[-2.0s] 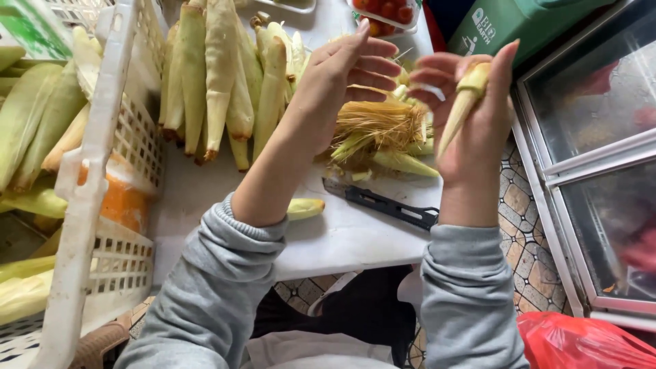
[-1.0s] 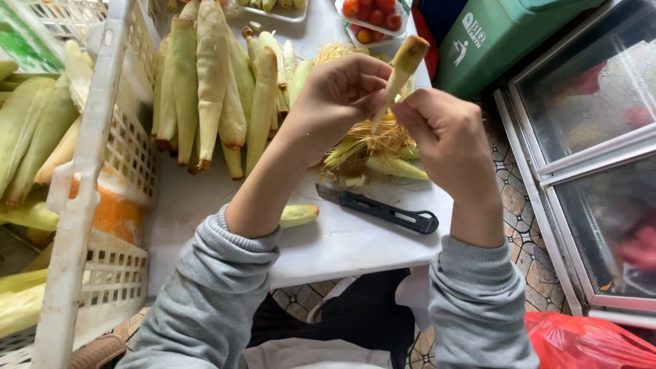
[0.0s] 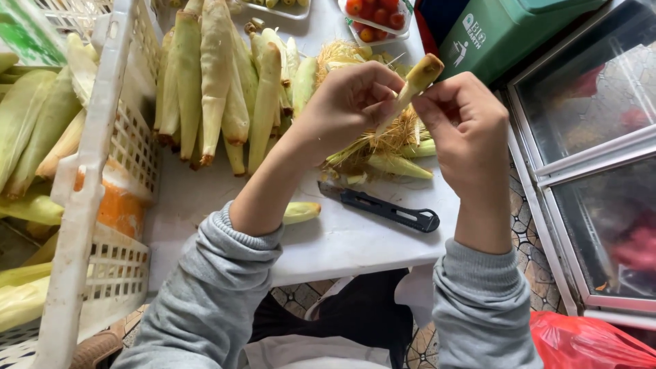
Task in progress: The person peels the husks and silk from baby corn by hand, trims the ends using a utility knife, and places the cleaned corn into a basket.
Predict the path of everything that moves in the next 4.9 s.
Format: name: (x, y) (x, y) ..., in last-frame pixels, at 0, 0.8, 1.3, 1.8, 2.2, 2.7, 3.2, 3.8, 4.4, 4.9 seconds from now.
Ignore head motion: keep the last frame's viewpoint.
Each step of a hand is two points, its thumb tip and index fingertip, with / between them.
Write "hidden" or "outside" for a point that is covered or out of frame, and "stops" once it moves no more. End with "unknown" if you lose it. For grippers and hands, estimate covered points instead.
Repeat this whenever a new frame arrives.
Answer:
left hand: (397, 107)/(403, 96) (402, 112)/(406, 103) (400, 108)/(407, 102) (397, 105)/(407, 99) (398, 109)/(407, 101) (400, 111)/(409, 105) (402, 114)/(411, 108) (401, 114)/(411, 106) (403, 111)/(409, 104) (404, 117)/(408, 111)
right hand: (412, 101)/(422, 109) (419, 103)/(418, 109) (425, 114)/(419, 113) (420, 99)/(422, 97) (422, 99)/(423, 99) (422, 105)/(419, 105) (428, 104)/(429, 124) (432, 102)/(430, 106) (432, 108)/(427, 120) (430, 105)/(428, 119)

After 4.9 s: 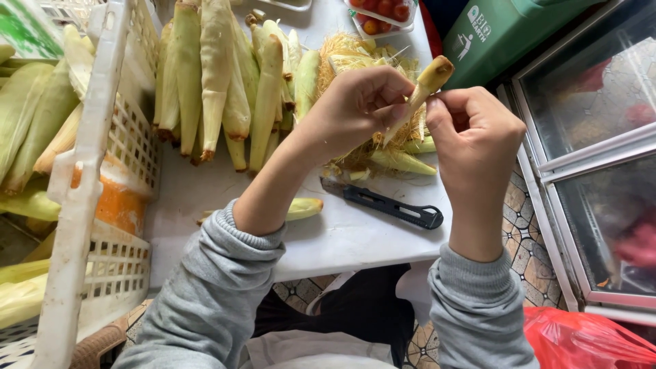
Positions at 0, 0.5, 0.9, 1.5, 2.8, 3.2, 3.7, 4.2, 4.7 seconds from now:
peeled baby corn with green stub: (419, 94) (419, 90) (412, 71) (403, 58) (394, 48) (397, 52) (404, 57) (412, 64) (438, 86)
left hand: (408, 111)/(413, 105) (407, 105)/(413, 98) (406, 93)/(409, 71) (402, 84)/(398, 68) (399, 73)/(389, 52) (402, 78)/(391, 55) (405, 83)/(399, 60) (405, 89)/(413, 66) (409, 103)/(409, 107)
right hand: (435, 99)/(433, 113) (433, 108)/(429, 121) (386, 132)/(383, 131) (387, 140)/(383, 154) (396, 108)/(393, 107) (405, 104)/(406, 109) (416, 102)/(412, 110) (439, 87)/(440, 121) (457, 68)/(459, 50)

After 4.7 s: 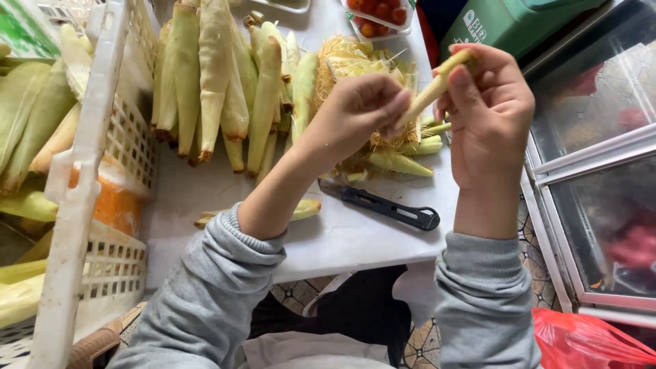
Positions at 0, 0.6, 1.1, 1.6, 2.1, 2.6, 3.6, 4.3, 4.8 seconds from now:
peeled baby corn with green stub: (435, 88) (468, 83) (459, 84) (450, 94) (437, 97) (358, 129) (359, 220) (361, 227) (362, 221)
black utility knife: (379, 205) (379, 205) (379, 205) (379, 205) (379, 205) (373, 202) (424, 225) (431, 236) (426, 230)
left hand: (406, 105)/(407, 109) (404, 94)/(381, 108) (417, 100)/(409, 98) (395, 98)/(401, 101) (420, 94)/(412, 73) (353, 151)/(359, 139) (380, 264)/(366, 174) (379, 269)/(373, 192) (383, 264)/(372, 186)
right hand: (454, 71)/(455, 53) (500, 67)/(504, 66) (489, 69)/(490, 72) (470, 70)/(484, 84) (454, 92)/(460, 77) (383, 217)/(394, 185) (470, 239)/(465, 232) (479, 248)/(462, 226) (468, 242)/(460, 226)

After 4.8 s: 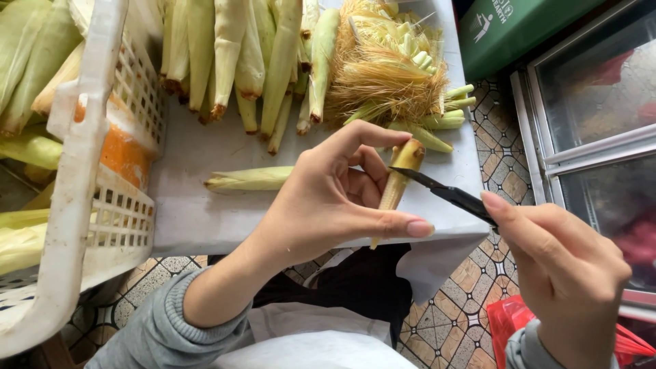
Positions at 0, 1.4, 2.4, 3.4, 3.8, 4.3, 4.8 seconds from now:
peeled baby corn with green stub: (398, 184) (361, 117) (257, 157) (336, 188) (344, 197) stops
black utility knife: (461, 200) (493, 56) (342, 137) (432, 172) (382, 226) (367, 230) (360, 228)
baby corn in green husk: (261, 179) (261, 179) (294, 178) (240, 183) stops
left hand: (419, 230)/(410, 148) (361, 128)/(364, 102) (251, 167)/(265, 125) (304, 213)/(340, 180) (341, 199)/(344, 190) (341, 205)/(345, 199) (335, 204)/(344, 200)
right hand: (502, 216)/(495, 199) (434, 96)/(435, 100) (326, 167)/(329, 167) (418, 187)/(421, 153) (385, 255)/(387, 211) (373, 267)/(375, 225) (363, 268)/(367, 226)

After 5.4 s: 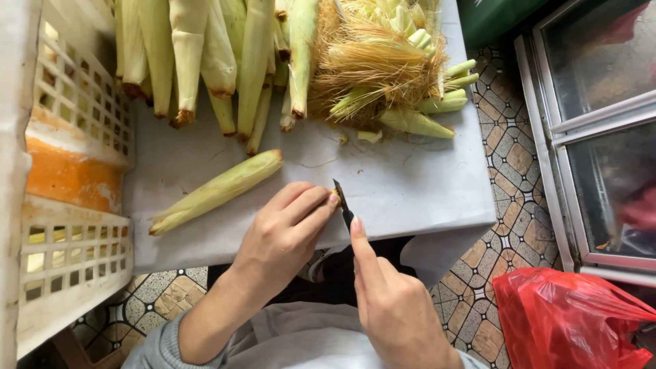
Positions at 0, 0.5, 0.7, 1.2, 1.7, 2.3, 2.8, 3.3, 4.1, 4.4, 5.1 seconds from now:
peeled baby corn with green stub: (334, 198) (336, 195) (337, 196) (338, 195) (332, 195) (336, 206) (337, 211) (331, 205) (336, 197) (348, 189) (386, 164)
black utility knife: (350, 219) (345, 212) (345, 210) (347, 214) (373, 223) (367, 226) (353, 230) (367, 222) (387, 177) (368, 179) (413, 157)
left hand: (325, 205)/(334, 201) (330, 206)/(334, 200) (330, 204)/(334, 200) (329, 201)/(332, 190) (328, 199)/(329, 184) (334, 217)/(335, 205) (331, 225)/(339, 214) (333, 212)/(330, 197) (332, 190)/(327, 197) (333, 206)/(331, 200) (381, 148)/(380, 149)
right hand: (356, 268)/(356, 223) (362, 264)/(351, 221) (355, 262)/(351, 218) (357, 268)/(354, 220) (375, 264)/(379, 218) (374, 267)/(377, 223) (364, 275)/(364, 234) (377, 267)/(374, 223) (351, 211)/(359, 200) (346, 207)/(347, 189) (365, 180)/(373, 168)

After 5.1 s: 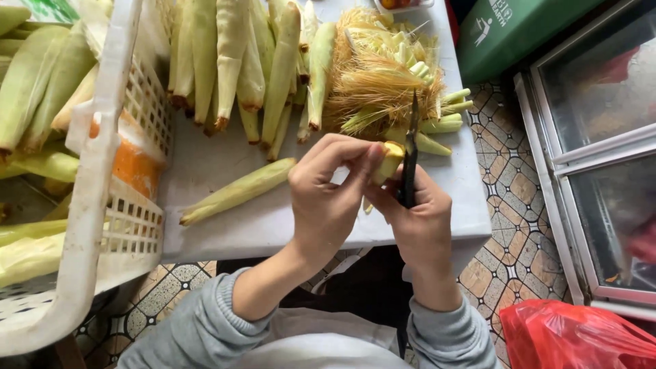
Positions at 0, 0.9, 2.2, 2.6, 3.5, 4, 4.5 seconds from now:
peeled baby corn with green stub: (384, 169) (395, 186) (416, 174) (413, 177) (413, 173) (411, 174) (430, 171)
black utility knife: (409, 166) (433, 183) (466, 179) (460, 187) (469, 184) (465, 184) (480, 175)
left hand: (379, 152)/(379, 154) (382, 144)/(387, 149) (397, 140)/(377, 140) (418, 168)/(430, 146) (382, 149)/(392, 141) (394, 149)/(401, 155) (399, 143)/(416, 124)
right hand: (367, 185)/(374, 175) (390, 207)/(383, 192) (416, 197)/(414, 182) (408, 192)/(417, 174) (422, 198)/(415, 186) (419, 200)/(412, 187) (438, 190)/(429, 177)

